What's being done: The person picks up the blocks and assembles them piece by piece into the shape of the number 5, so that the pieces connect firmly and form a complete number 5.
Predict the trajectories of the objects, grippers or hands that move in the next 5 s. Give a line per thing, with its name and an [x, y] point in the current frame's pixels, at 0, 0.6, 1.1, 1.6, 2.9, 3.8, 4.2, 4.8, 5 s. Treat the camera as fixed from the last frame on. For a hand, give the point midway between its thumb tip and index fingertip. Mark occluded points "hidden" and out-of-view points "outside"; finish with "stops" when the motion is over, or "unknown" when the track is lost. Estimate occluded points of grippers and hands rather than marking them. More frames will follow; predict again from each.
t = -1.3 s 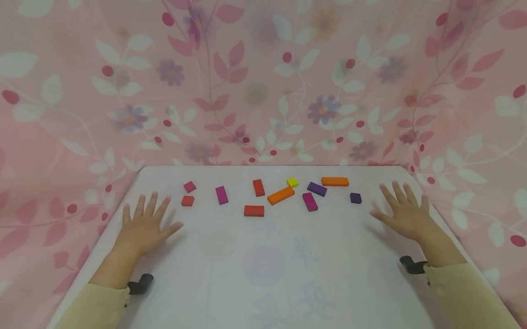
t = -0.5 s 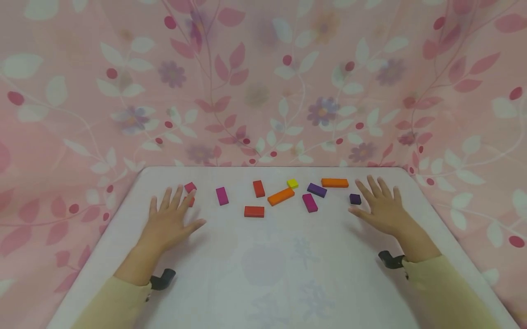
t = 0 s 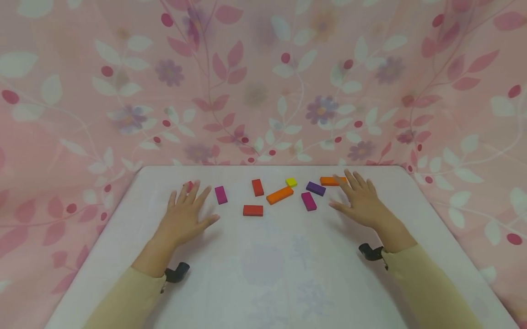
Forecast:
long orange block: [280, 196] [280, 196] [280, 196] [280, 196] [279, 194] [279, 185] [279, 183] stops
left hand: [212, 203] [237, 200] [250, 193] [256, 187] [258, 188] [259, 185] stops
right hand: [332, 190] [307, 190] [292, 189] [282, 191] [278, 194] [278, 184] [278, 181] stops

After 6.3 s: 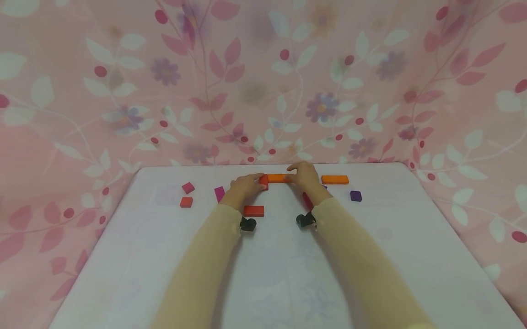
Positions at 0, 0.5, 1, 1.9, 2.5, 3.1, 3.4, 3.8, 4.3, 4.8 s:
left hand: [262, 182] [262, 181] [262, 181] [262, 181] [262, 181] [263, 181] [262, 180] [260, 179] [256, 188] [254, 198]
right hand: [285, 174] [296, 174] [297, 177] [295, 177] [295, 177] [295, 177] [296, 175] [300, 172] [312, 174] [325, 176]

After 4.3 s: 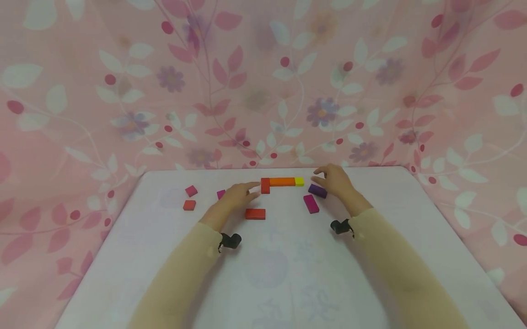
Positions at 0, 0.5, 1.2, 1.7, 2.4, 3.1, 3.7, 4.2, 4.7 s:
red rectangular block: [255, 214] [255, 214] [255, 214] [256, 213] [258, 210] [260, 206] [264, 202] stops
long orange block: [337, 183] [337, 183] [334, 183] [335, 183] [334, 184] [328, 182] [311, 189] [298, 197] [289, 205]
left hand: [258, 190] [256, 201] [255, 212] [252, 214] [253, 211] [255, 209] [260, 206] stops
right hand: [313, 177] [326, 179] [334, 182] [335, 183] [335, 185] [329, 183] [311, 192] [297, 200] [288, 207]

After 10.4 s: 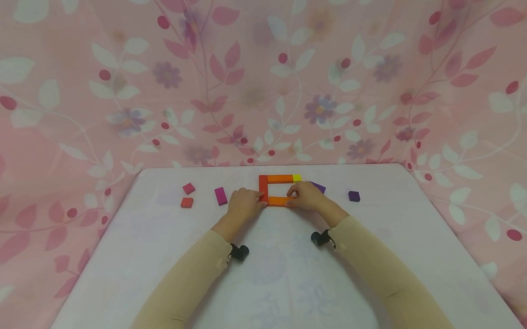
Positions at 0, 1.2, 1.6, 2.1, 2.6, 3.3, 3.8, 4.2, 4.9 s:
right hand: [286, 202] [288, 203] [292, 199] [312, 196] [335, 193] [351, 195] [354, 197] [354, 198] [349, 200]

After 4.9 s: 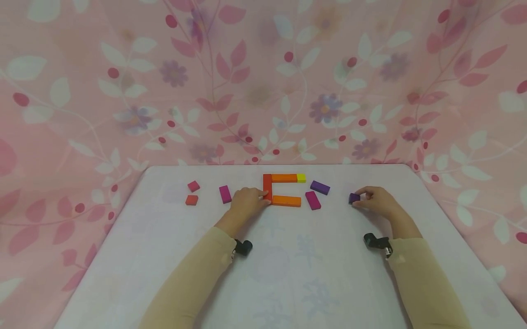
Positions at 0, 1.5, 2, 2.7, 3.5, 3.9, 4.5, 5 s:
small dark purple block: [355, 198] [311, 201] [306, 203] [312, 201] [307, 202] stops
right hand: [354, 200] [310, 202] [305, 206] [312, 203] [306, 203] stops

